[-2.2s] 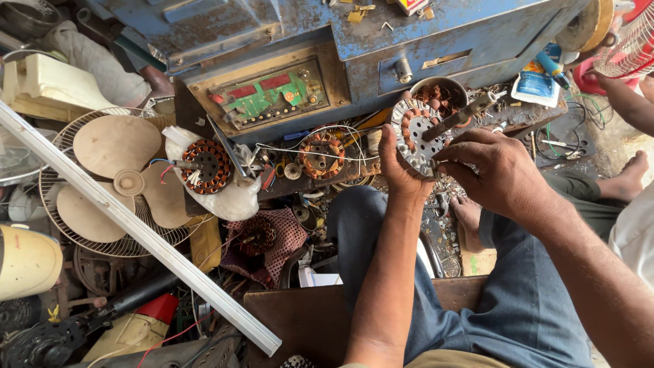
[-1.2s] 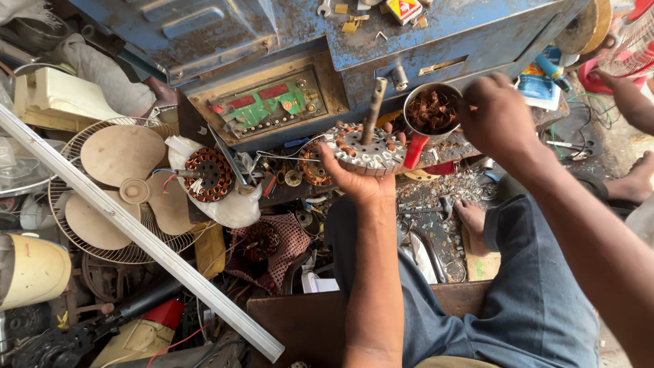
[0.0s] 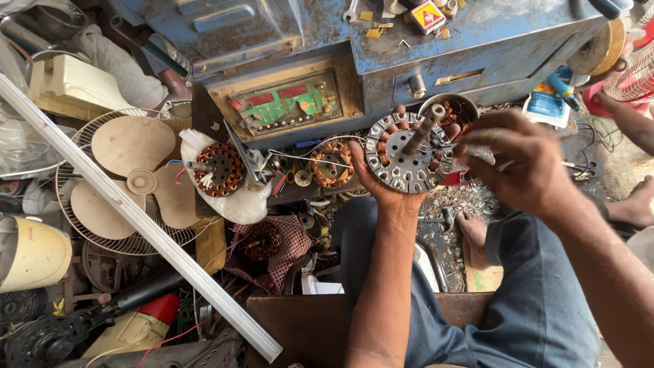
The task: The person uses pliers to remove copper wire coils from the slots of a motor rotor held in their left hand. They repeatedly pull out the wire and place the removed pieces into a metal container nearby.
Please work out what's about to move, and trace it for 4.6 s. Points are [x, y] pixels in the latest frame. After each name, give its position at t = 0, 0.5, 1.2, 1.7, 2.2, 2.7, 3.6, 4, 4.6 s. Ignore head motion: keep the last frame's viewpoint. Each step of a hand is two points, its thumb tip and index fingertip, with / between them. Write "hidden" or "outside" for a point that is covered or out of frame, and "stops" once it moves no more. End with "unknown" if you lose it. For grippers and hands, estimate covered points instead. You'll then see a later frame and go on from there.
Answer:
round slotted motor rotor with shaft: [408, 152] [404, 146] [417, 146] [425, 143] [482, 164] [385, 154] [412, 155] [413, 157] [432, 159]
pliers with dark teal handles: [603, 7] outside [488, 204] [475, 193] [459, 212] [506, 134] [504, 182] [484, 192] [464, 214]
small copper wire coil: hidden hidden hidden [445, 163] [457, 136] [468, 114] hidden hidden hidden
left hand: [347, 143]/[399, 107] [347, 147]/[404, 108] [368, 148]/[410, 111] [384, 149]/[414, 107] [394, 160]/[444, 119] [335, 160]/[373, 128] [361, 147]/[406, 123] [362, 149]/[394, 142] [381, 147]/[444, 114]
right hand: [466, 160]/[462, 142] outside [507, 221]/[489, 228] [478, 211]/[479, 223] [491, 228]/[474, 257] [512, 152]/[528, 156] [521, 196]/[538, 210] [499, 201]/[507, 219] [491, 213]/[483, 252]

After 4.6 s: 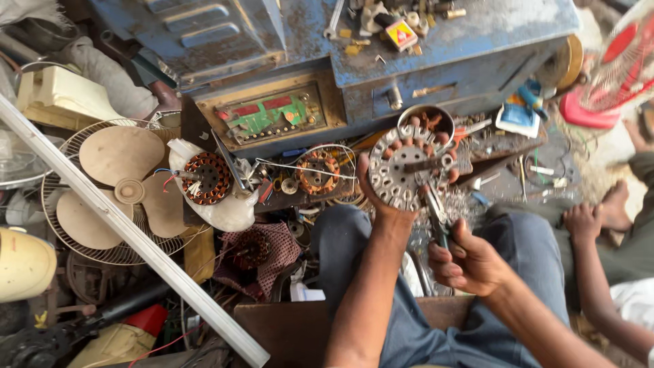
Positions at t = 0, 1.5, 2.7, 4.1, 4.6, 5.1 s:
round slotted motor rotor with shaft: [407, 168] [384, 158] [397, 155] [397, 162] [384, 161] [392, 166]
pliers with dark teal handles: [437, 220] [459, 191] [474, 195] [450, 206] [434, 208] [433, 213]
left hand: [358, 157]/[415, 126] [339, 158]/[379, 138] [354, 156]/[397, 128] [355, 163]/[400, 134] [346, 168]/[378, 127] [350, 173]/[390, 134]
right hand: [465, 218]/[459, 256] [471, 207]/[492, 217] [485, 208]/[501, 229] [462, 224]/[473, 242] [432, 225]/[443, 240] [441, 230]/[440, 253]

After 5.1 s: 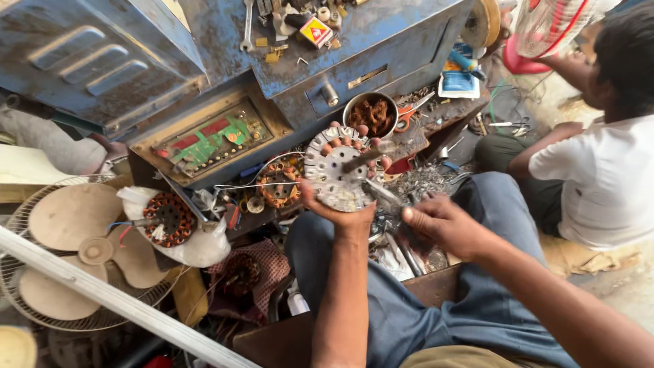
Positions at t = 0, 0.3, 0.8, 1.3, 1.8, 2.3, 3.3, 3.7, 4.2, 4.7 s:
round slotted motor rotor with shaft: [341, 169] [348, 171] [352, 171] [369, 173] [320, 167] [318, 166] [328, 162] [310, 160] [284, 174] [306, 171]
pliers with dark teal handles: [396, 203] [395, 212] [389, 204] [413, 206] [410, 126] [411, 111] [440, 208] [424, 217] [419, 223] [415, 227]
left hand: [300, 186]/[333, 136] [298, 185]/[345, 131] [305, 175]/[343, 134] [376, 183]/[352, 129] [275, 170]/[305, 144] [271, 172]/[309, 140] [277, 176]/[317, 131] [266, 172]/[296, 121] [263, 171]/[286, 145] [272, 174]/[302, 137]
right hand: [407, 219]/[413, 242] [415, 214]/[417, 254] [407, 201]/[407, 239] [412, 217]/[414, 228] [425, 143]/[430, 137] [430, 130]/[432, 123] [437, 222]/[433, 225] [420, 231]/[424, 235] [417, 235]/[420, 237] [413, 236]/[416, 241]

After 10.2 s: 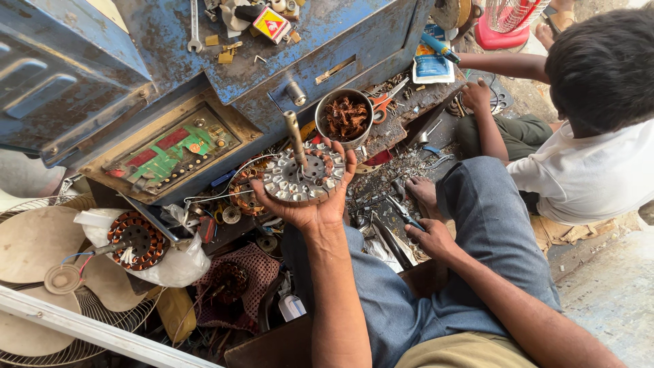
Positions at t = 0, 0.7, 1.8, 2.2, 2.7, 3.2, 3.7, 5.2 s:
round slotted motor rotor with shaft: [305, 174] [323, 173] [316, 185] [328, 194] [365, 184] [351, 178] [288, 179] [321, 180]
pliers with dark teal handles: [408, 217] [426, 208] [369, 234] [384, 230] [401, 220] [422, 196] [379, 118] [438, 201]
left hand: [251, 186]/[297, 138] [272, 181]/[314, 124] [268, 200]/[312, 152] [280, 211]/[322, 141] [351, 183]/[355, 137] [342, 166]/[332, 135] [237, 193]/[280, 147] [267, 186]/[313, 131]
right hand: [407, 228]/[412, 236] [436, 229]/[423, 219] [389, 226]/[397, 258] [408, 227]/[412, 264] [399, 235]/[400, 251] [412, 205]/[418, 207] [402, 137]/[402, 126] [456, 229]/[457, 223]

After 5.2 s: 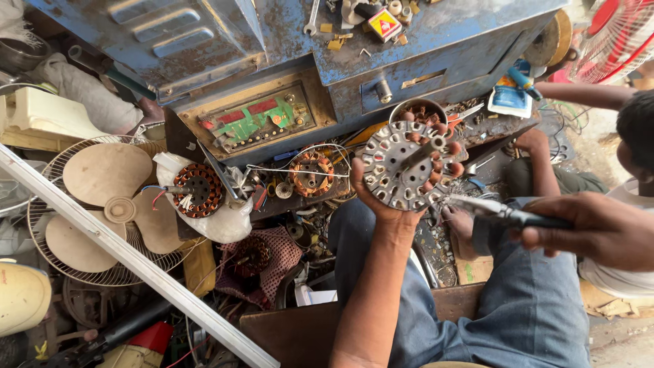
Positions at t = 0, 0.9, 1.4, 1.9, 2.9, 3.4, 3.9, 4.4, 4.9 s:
round slotted motor rotor with shaft: [403, 166] [408, 168] [406, 173] [413, 161] [380, 158] [365, 156] [364, 157] [378, 155] [384, 155]
pliers with dark teal handles: [503, 213] [492, 207] [457, 225] [451, 205] [467, 132] [473, 121] [480, 108] [507, 2] [522, 5]
left hand: [351, 160]/[408, 119] [356, 159]/[413, 120] [355, 165]/[415, 121] [366, 160]/[421, 123] [337, 157]/[366, 134] [320, 158]/[362, 132] [311, 160]/[364, 118] [326, 157]/[386, 116] [333, 158]/[388, 120]
right hand: [518, 241]/[515, 239] [513, 232]/[527, 238] [472, 225]/[468, 251] [477, 218]/[466, 256] [473, 155]/[479, 148] [443, 139]/[451, 126] [489, 130]/[510, 130] [512, 23]/[546, 22] [428, 176]/[430, 163]

